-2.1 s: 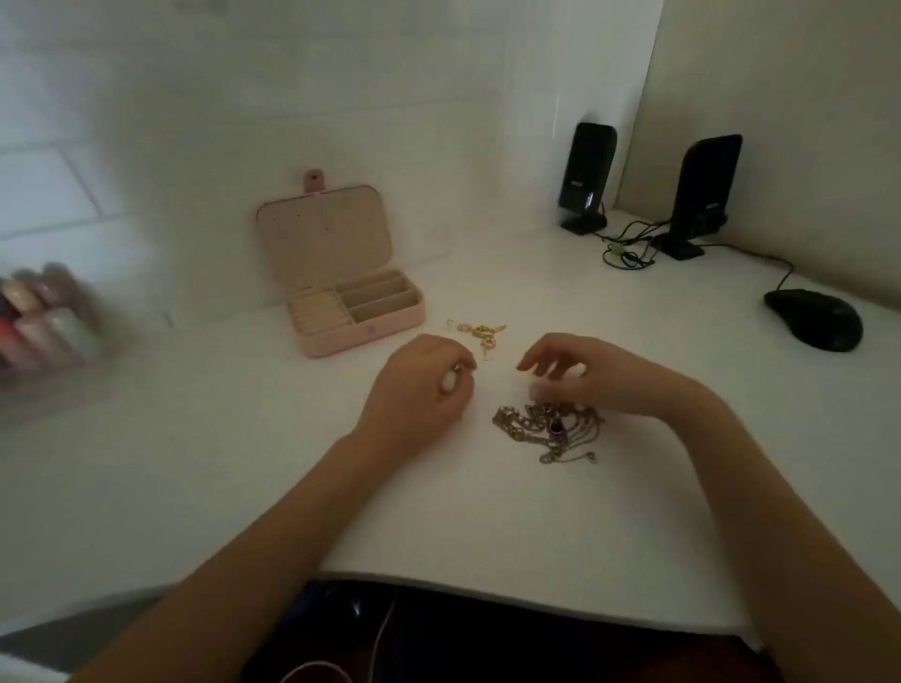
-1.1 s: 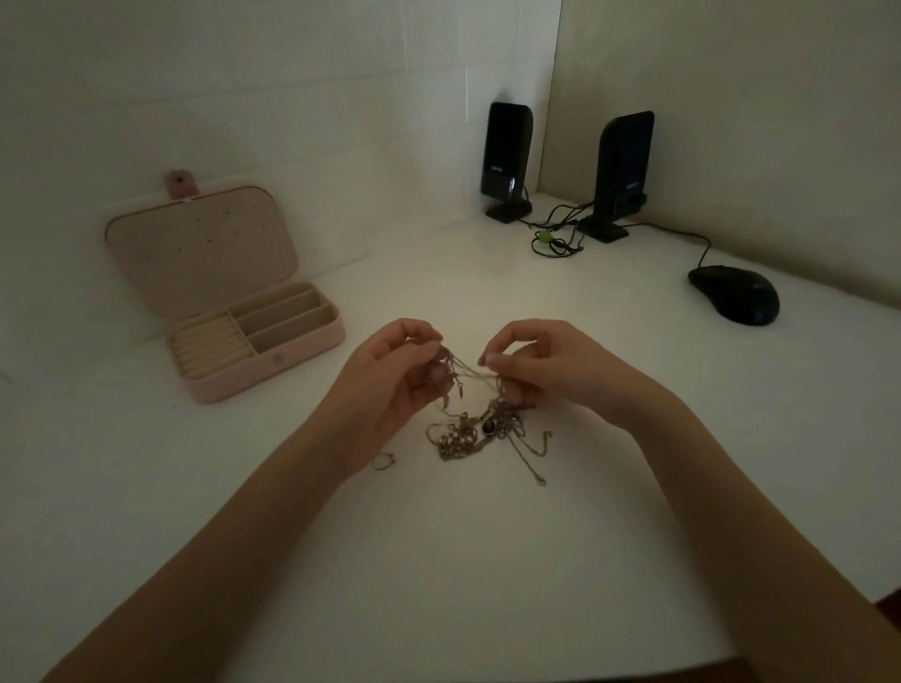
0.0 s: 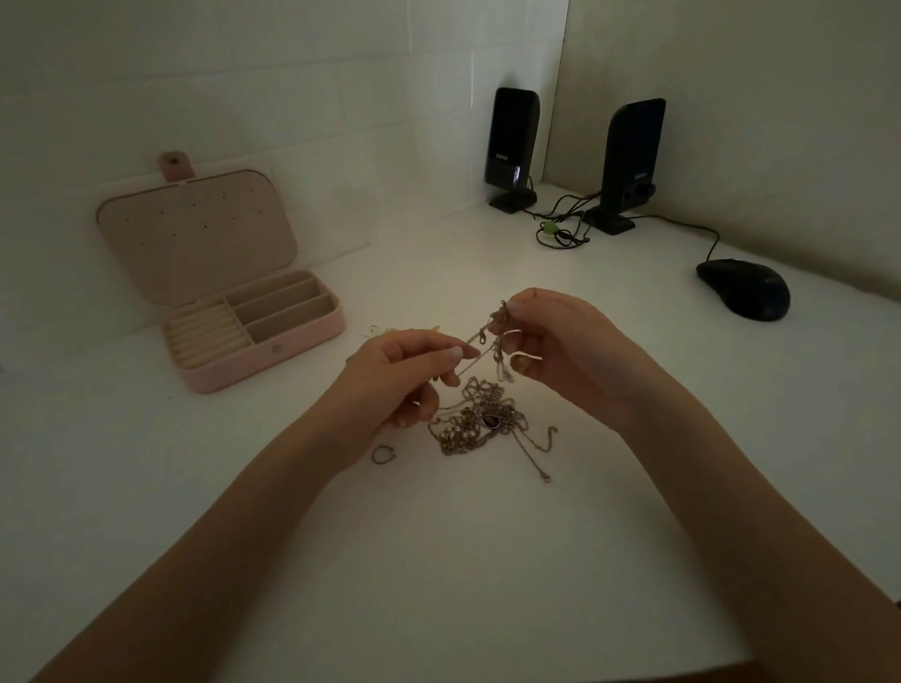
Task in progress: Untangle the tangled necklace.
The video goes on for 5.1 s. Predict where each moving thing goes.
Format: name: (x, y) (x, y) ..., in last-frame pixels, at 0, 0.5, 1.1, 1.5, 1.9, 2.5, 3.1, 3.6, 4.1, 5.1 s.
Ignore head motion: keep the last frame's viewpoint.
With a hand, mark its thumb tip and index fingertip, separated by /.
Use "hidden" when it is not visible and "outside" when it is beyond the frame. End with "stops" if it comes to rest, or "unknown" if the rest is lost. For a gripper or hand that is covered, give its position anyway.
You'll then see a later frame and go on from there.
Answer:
thin chain necklace with small charms: (490, 335) (469, 352) (460, 364) (476, 359) (495, 355) (462, 331) (440, 357) (456, 351) (435, 350) (480, 359)
left hand: (459, 353)/(477, 357) (475, 353)/(468, 349) (457, 336)/(459, 355) (468, 362)/(465, 390) (489, 368)/(471, 369) (385, 288)/(402, 315) (411, 295)/(438, 308) (439, 321)/(472, 310) (415, 311)/(443, 292) (463, 362)/(474, 348)
right hand: (501, 310)/(498, 320) (470, 335)/(467, 355) (460, 362)/(471, 358) (487, 306)/(492, 323) (509, 288)/(518, 304) (516, 303)/(501, 310) (475, 341)/(474, 356) (446, 356)/(476, 341) (465, 330)/(475, 333) (474, 327)/(478, 335)

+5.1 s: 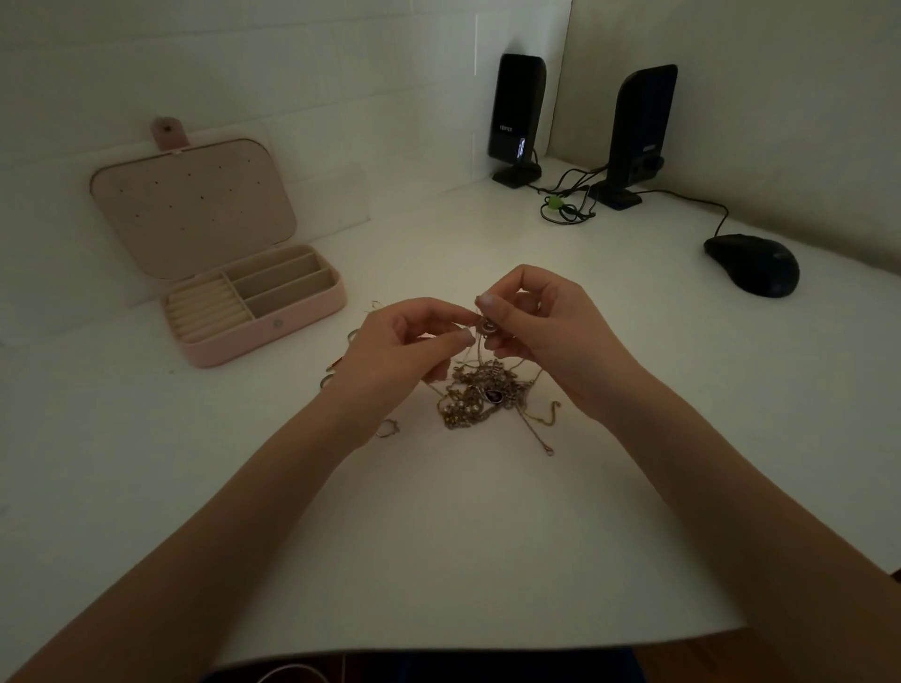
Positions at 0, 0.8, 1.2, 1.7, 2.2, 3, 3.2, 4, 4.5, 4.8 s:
thin chain necklace with small charms: (484, 332) (513, 308) (519, 288) (509, 324) (472, 310) (506, 313) (514, 297) (475, 357) (464, 350) (467, 336)
left hand: (467, 335)/(478, 322) (478, 338)/(463, 378) (457, 324)/(458, 361) (446, 308)/(471, 321) (456, 310)/(491, 296) (438, 334)/(426, 263) (450, 336)/(461, 293) (468, 330)/(463, 366) (446, 298)/(453, 333) (466, 310)/(447, 313)
right hand: (478, 300)/(482, 308) (578, 236)/(588, 210) (614, 228)/(630, 195) (603, 253)/(608, 219) (462, 339)/(461, 330) (585, 217)/(565, 224) (617, 204)/(599, 209) (499, 333)/(500, 319) (449, 361)/(464, 349) (456, 345)/(457, 345)

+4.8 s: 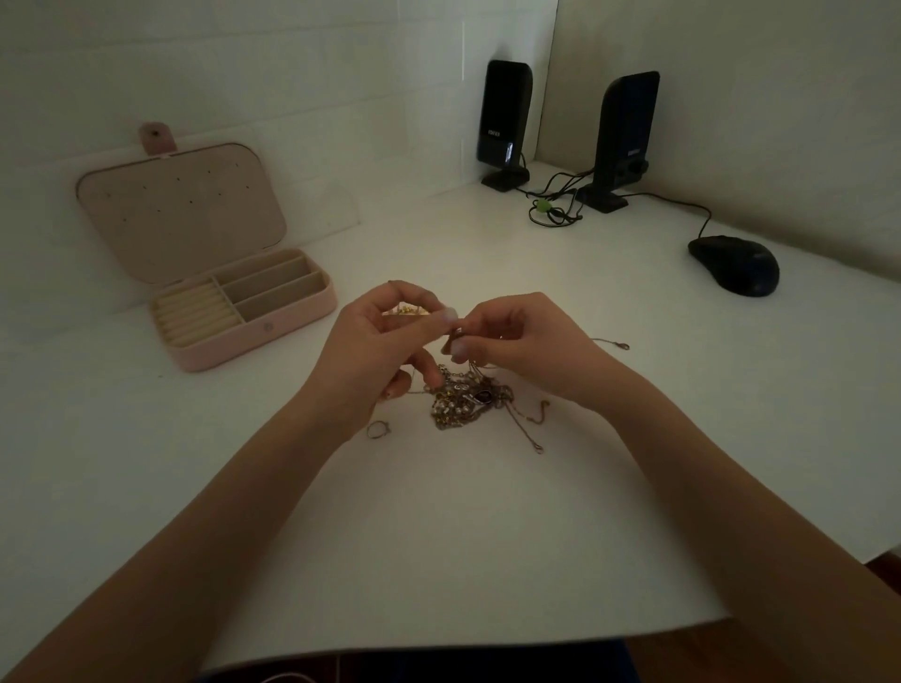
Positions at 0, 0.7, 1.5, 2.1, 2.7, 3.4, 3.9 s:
thin chain necklace with small charms: (456, 337) (453, 336) (472, 321) (467, 321) (456, 326) (448, 319) (455, 312)
left hand: (455, 311)/(436, 314) (452, 309)/(417, 309) (471, 325)/(473, 323) (486, 344)/(465, 335) (455, 321)/(458, 326) (452, 324)/(454, 328) (436, 331)/(448, 341)
right hand: (446, 346)/(447, 346) (452, 325)/(454, 321) (468, 300)/(472, 302) (465, 310)/(464, 305) (459, 328)/(462, 296) (454, 316)/(450, 311) (476, 295)/(459, 293)

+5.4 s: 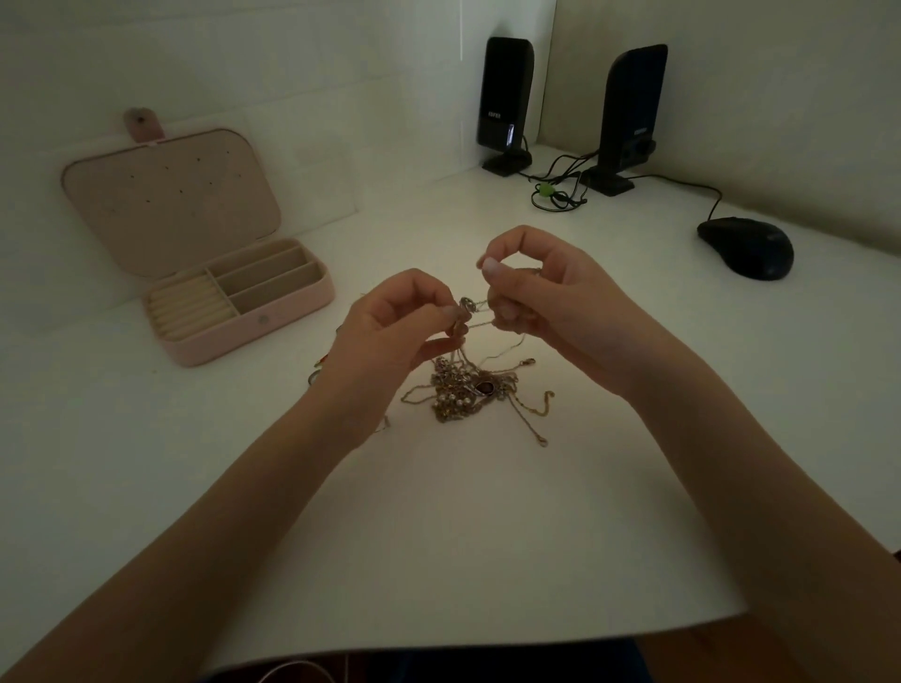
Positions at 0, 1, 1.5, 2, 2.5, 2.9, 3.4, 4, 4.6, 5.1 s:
thin chain necklace with small charms: (469, 310) (456, 310) (438, 324) (441, 336) (447, 321) (448, 321) (435, 341) (449, 305) stops
left hand: (458, 312)/(458, 316) (435, 289)/(421, 293) (433, 286)/(421, 301) (445, 301)/(431, 316) (444, 306)/(449, 292) (446, 301)/(458, 318) (425, 291)/(430, 300) (395, 268)/(408, 283) (469, 313)/(461, 317) (437, 303)/(450, 327)
right hand: (479, 271)/(480, 274) (476, 285)/(473, 301) (470, 293)/(486, 293) (434, 324)/(441, 330) (449, 312)/(438, 330) (459, 292)/(465, 298) (420, 348)/(443, 338) (457, 292)/(449, 310) (452, 291)/(448, 319) (459, 280)/(456, 320)

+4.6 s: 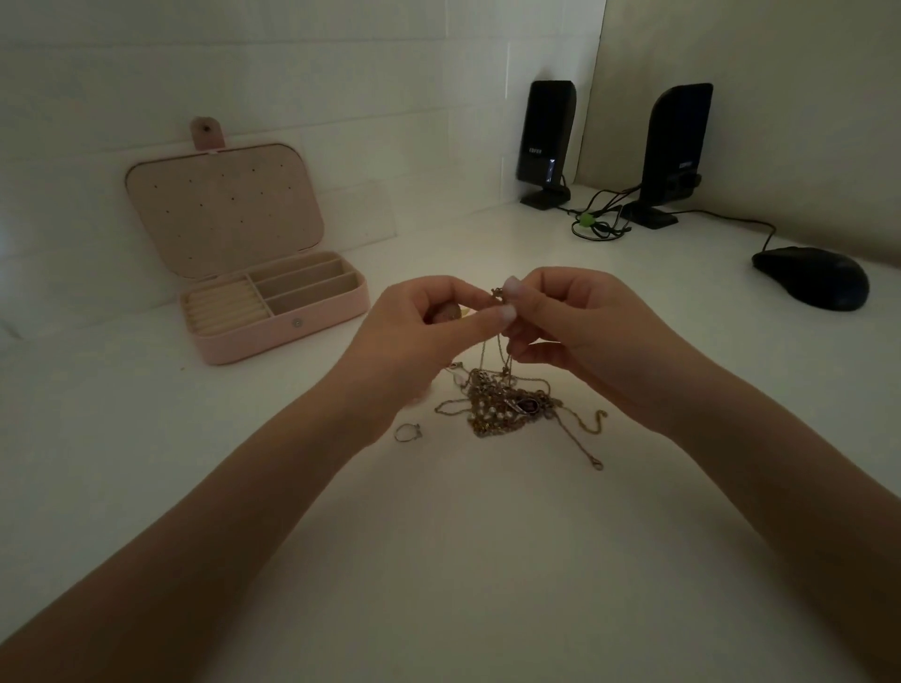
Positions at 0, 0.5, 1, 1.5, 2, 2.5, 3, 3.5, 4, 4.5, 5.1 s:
thin chain necklace with small charms: (498, 303) (502, 301) (498, 303) (519, 296) (530, 313) (536, 297) (594, 317) (597, 275) (616, 220) (605, 248) (650, 262)
left hand: (521, 305)/(510, 315) (482, 303)/(498, 325) (478, 290)/(480, 317) (476, 289)/(439, 327) (479, 282)/(514, 276) (437, 255)/(469, 254) (535, 348)/(549, 376) (639, 248)/(581, 241) (569, 257)/(616, 285) (527, 240)/(537, 280) (581, 239)/(584, 274)
right hand: (501, 285)/(494, 318) (507, 277)/(503, 320) (504, 287)/(501, 326) (524, 285)/(527, 269) (546, 281)/(545, 273) (611, 251)/(627, 276) (635, 189)/(611, 224) (553, 166)/(540, 181) (621, 115)/(609, 138) (684, 196)/(675, 210) (767, 238)/(742, 243)

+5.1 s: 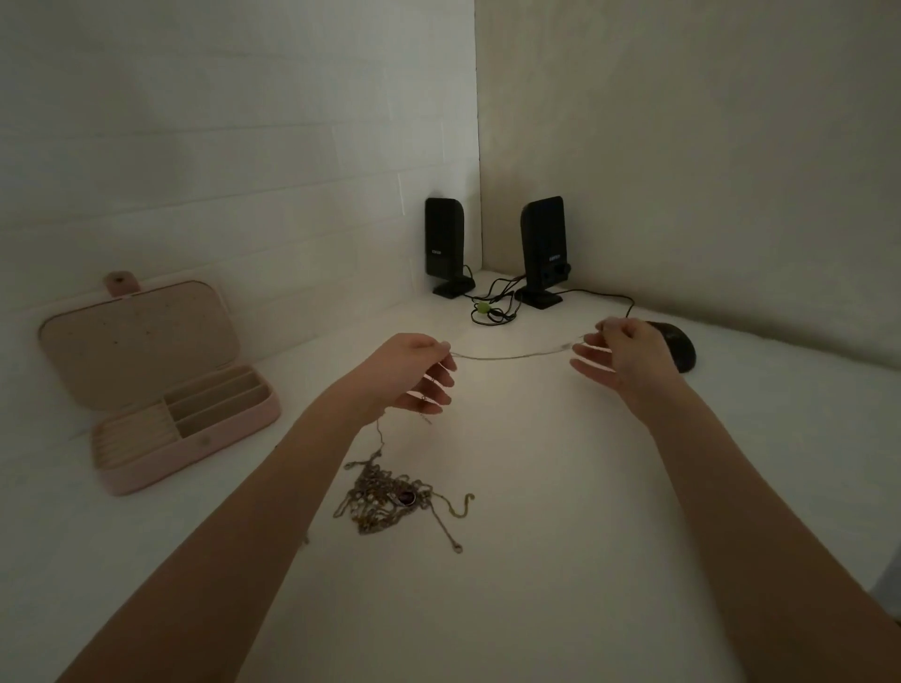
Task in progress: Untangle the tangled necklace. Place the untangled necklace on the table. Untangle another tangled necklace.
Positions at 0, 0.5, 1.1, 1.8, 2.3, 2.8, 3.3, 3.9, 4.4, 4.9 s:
thin chain necklace with small charms: (504, 356) (504, 380) (542, 390) (519, 383) (530, 378) (515, 391) (515, 400) (508, 415) stops
tangled necklace chains with dark pendant: (389, 497) (389, 497) (389, 497) (389, 497) (389, 497) (389, 497) (389, 497) (389, 497) (385, 489) (394, 476)
left hand: (449, 342)/(456, 371) (454, 360)/(458, 384) (539, 369)/(547, 371) (454, 371)/(460, 369) (458, 383)/(464, 383) (438, 387)/(434, 383) (456, 398)/(455, 381) (386, 462)/(398, 447) (391, 415)/(404, 432) (393, 436)/(391, 444)
right hand: (602, 323)/(589, 326) (551, 330)/(543, 341) (546, 308)/(529, 314) (586, 309)/(578, 309) (606, 314)/(601, 318) (598, 336)/(596, 341) (563, 367)/(558, 361) (405, 469)/(414, 447) (386, 436)/(393, 432) (446, 345)/(435, 349)

